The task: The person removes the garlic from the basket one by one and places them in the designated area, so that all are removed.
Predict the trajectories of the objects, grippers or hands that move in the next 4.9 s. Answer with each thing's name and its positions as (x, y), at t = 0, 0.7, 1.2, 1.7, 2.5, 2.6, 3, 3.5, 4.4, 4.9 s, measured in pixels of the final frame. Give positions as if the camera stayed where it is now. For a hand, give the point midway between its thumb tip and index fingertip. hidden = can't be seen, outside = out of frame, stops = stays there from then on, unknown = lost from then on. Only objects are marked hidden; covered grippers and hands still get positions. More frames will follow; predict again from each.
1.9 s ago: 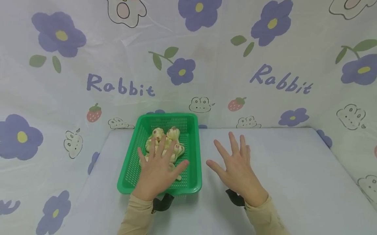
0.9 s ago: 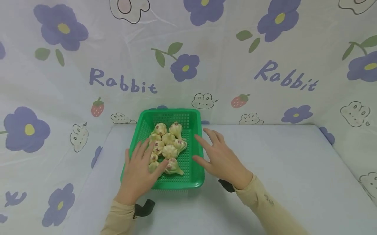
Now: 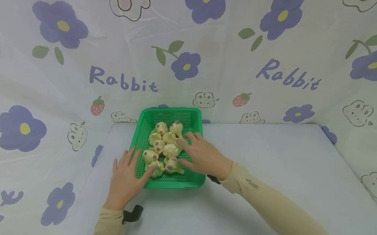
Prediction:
garlic bulb: (173, 166) (173, 166) (173, 166) (173, 166) (169, 169) (169, 169) (170, 170) (171, 160) (186, 142) (193, 135)
left hand: (154, 154) (151, 154) (150, 148) (150, 145) unknown
right hand: (181, 148) (176, 149) (175, 149) (174, 155) (174, 161) (174, 162) (175, 163) (178, 159) (188, 142) (195, 134)

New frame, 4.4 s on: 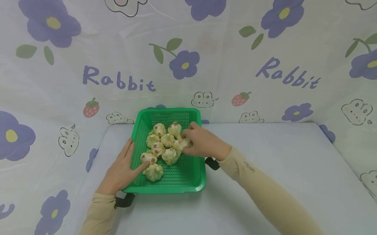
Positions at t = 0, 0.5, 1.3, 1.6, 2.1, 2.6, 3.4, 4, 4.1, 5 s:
garlic bulb: (185, 143) (192, 135) (207, 128) (210, 127) (209, 130) (207, 131) (206, 131) (209, 132) stops
right hand: (187, 143) (194, 134) (206, 129) (210, 128) (209, 131) (207, 130) (206, 129) (208, 123) (207, 122) (191, 123)

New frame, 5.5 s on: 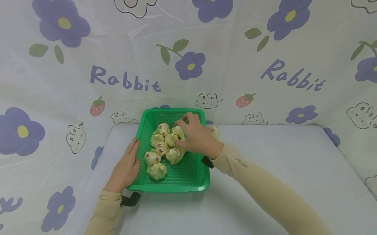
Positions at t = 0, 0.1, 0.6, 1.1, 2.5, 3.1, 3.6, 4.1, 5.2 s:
garlic bulb: (158, 171) (158, 171) (158, 171) (158, 171) (157, 173) (158, 168) (164, 152) (184, 136) (227, 123)
right hand: (179, 132) (176, 135) (162, 148) (159, 165) (160, 171) (162, 165) (169, 152) (185, 138) (223, 126)

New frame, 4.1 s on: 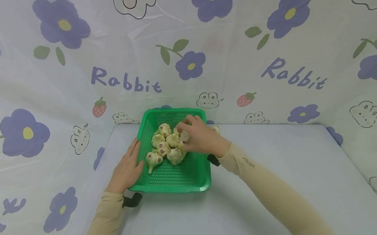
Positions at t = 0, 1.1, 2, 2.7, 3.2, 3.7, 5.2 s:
garlic bulb: (185, 136) (228, 123) (228, 128) (225, 132) stops
right hand: (186, 137) (224, 125) (224, 129) (222, 132) (222, 132) (222, 127) (199, 124)

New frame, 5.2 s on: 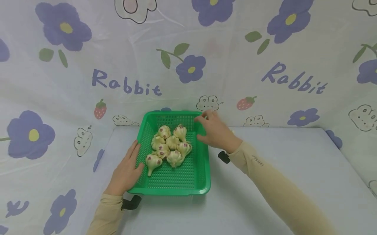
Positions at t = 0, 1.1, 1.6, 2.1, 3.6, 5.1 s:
right hand: (199, 127) (175, 137) (167, 145) (157, 151) (155, 163) (160, 154)

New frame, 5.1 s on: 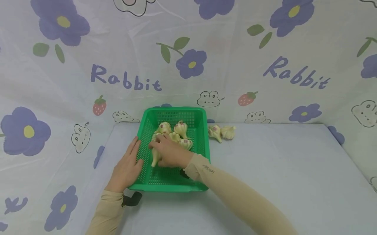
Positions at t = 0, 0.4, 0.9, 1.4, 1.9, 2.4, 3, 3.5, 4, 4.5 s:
garlic bulb: (157, 153) (161, 149) (171, 142) (184, 138) (202, 134) (222, 132) (239, 132) (243, 131) (241, 134) (239, 134)
right hand: (161, 151) (165, 147) (174, 141) (187, 136) (203, 133) (220, 131) (237, 131) (239, 131) (236, 133) (234, 133)

